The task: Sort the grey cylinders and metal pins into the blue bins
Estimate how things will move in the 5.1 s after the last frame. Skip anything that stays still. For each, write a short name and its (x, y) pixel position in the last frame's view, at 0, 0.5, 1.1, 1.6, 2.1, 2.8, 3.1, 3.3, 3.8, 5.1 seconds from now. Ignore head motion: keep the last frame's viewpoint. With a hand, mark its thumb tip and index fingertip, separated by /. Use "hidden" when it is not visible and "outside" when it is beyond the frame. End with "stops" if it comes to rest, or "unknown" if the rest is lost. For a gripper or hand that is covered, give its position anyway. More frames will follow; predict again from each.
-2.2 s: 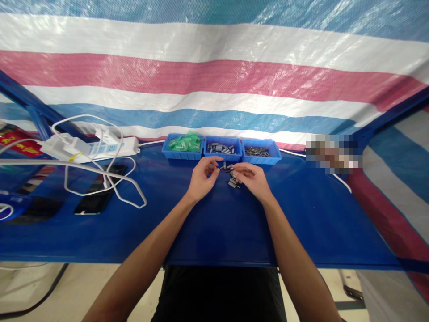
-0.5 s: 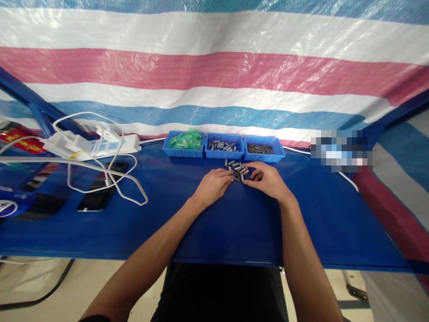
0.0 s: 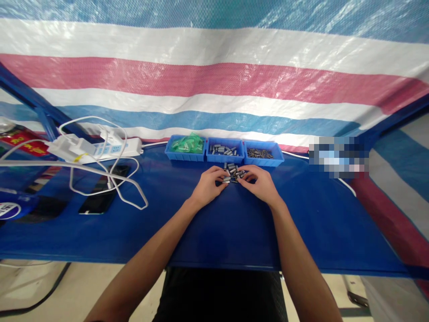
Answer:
left hand: (229, 183)/(232, 179) (228, 172)/(225, 171) (230, 173)/(227, 174) (225, 177)/(230, 174) (222, 171)/(226, 170) (225, 171)/(221, 167) (227, 174)/(223, 169) (227, 174)/(225, 169) (229, 183)/(235, 182) (227, 170)/(222, 167)
right hand: (239, 180)/(237, 170) (235, 178)/(234, 170) (232, 176)/(230, 174) (239, 159)/(239, 154) (243, 162)/(240, 163) (230, 174)/(229, 167) (228, 173)/(227, 170) (229, 172)/(228, 170) (237, 161)/(236, 155) (232, 170)/(231, 163)

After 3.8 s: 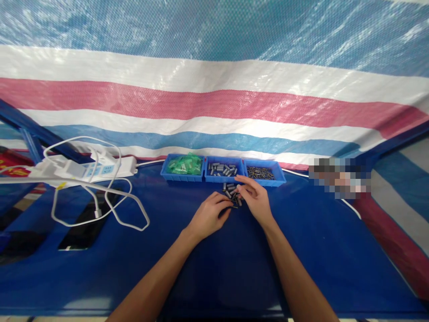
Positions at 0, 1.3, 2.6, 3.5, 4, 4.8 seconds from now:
grey cylinder: hidden hidden hidden (221, 190) (226, 195) (228, 196)
left hand: (230, 209)/(236, 207) (227, 196)/(222, 191) (222, 200)/(227, 197) (221, 189)/(217, 176) (225, 194)/(216, 178) (226, 195)/(225, 188)
right hand: (238, 186)/(237, 178) (233, 196)/(231, 187) (247, 186)/(247, 177) (234, 194)/(232, 188) (231, 200)/(229, 192) (233, 196)/(230, 193)

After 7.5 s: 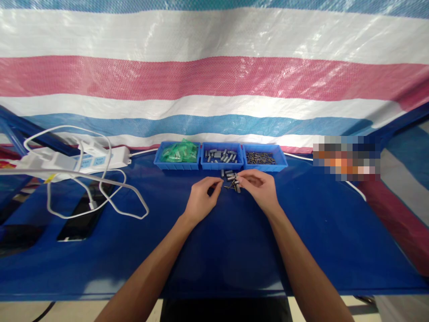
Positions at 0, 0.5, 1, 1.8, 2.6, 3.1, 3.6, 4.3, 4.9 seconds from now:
left hand: (224, 185)/(226, 184) (226, 192)/(233, 190) (222, 185)/(229, 183) (221, 180)/(223, 180) (225, 183)/(220, 179) (231, 198)/(238, 190) (222, 190)/(227, 190) (219, 181)/(218, 173) (223, 183)/(222, 179)
right hand: (238, 179)/(238, 177) (252, 170)/(254, 162) (245, 172)/(245, 167) (238, 177)/(237, 172) (229, 186)/(230, 184) (254, 168)/(254, 158) (247, 170)/(247, 163) (243, 173)/(240, 171) (231, 185)/(229, 177)

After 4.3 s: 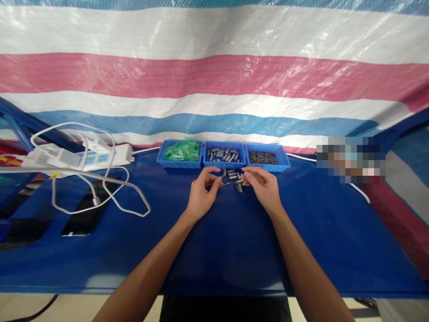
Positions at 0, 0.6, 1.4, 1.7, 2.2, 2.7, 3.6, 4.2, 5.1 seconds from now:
left hand: (221, 179)/(220, 171) (225, 181)/(224, 177) (227, 186)/(227, 177) (224, 186)/(225, 186) (222, 185)/(223, 187) (225, 180)/(223, 178) (227, 182)/(223, 176) (228, 184)/(226, 179) (231, 193)/(237, 192)
right hand: (245, 172)/(242, 170) (233, 184)/(231, 176) (233, 185)/(232, 182) (250, 171)/(250, 163) (249, 171)/(248, 164) (244, 174)/(242, 170) (232, 185)/(231, 177) (234, 184)/(232, 181) (251, 169)/(252, 161)

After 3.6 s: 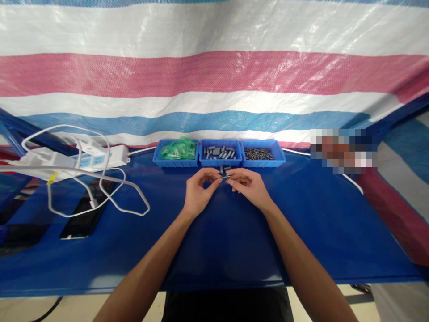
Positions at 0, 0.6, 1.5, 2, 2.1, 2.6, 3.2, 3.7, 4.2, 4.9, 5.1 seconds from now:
left hand: (223, 179)/(219, 174) (224, 180)/(222, 176) (228, 190)/(233, 188) (222, 182)/(228, 179) (222, 179)/(226, 177) (221, 174)/(218, 173) (224, 179)/(219, 173) (218, 174)/(219, 172) (225, 189)/(237, 182) (224, 186)/(232, 183) (226, 183)/(232, 181)
right hand: (228, 182)/(227, 174) (229, 181)/(228, 178) (247, 165)/(247, 157) (243, 167)/(243, 161) (242, 168)/(242, 162) (236, 172)/(235, 167) (229, 178)/(227, 173) (228, 178)/(227, 174) (247, 164)/(246, 157) (247, 166)/(246, 160) (245, 167)/(244, 161)

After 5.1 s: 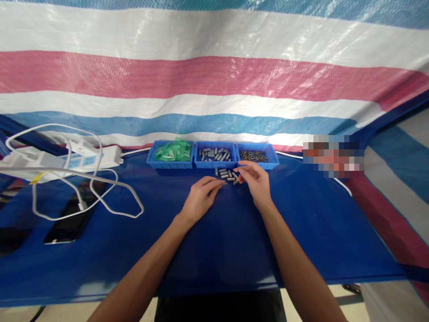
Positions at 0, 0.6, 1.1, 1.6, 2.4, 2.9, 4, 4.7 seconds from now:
metal pin: hidden (206, 169) (222, 180) hidden hidden hidden hidden hidden
left hand: (220, 185)/(227, 183) (206, 171)/(203, 168) (220, 183)/(216, 176) (220, 184)/(222, 179) (222, 187)/(227, 175) (219, 186)/(223, 180) (215, 184)/(221, 175) (214, 184)/(218, 176)
right hand: (239, 169)/(238, 164) (237, 170)/(236, 168) (228, 179)/(226, 176) (235, 174)/(236, 171) (233, 184)/(229, 175) (231, 185)/(229, 183) (230, 170)/(228, 171) (233, 173)/(232, 170)

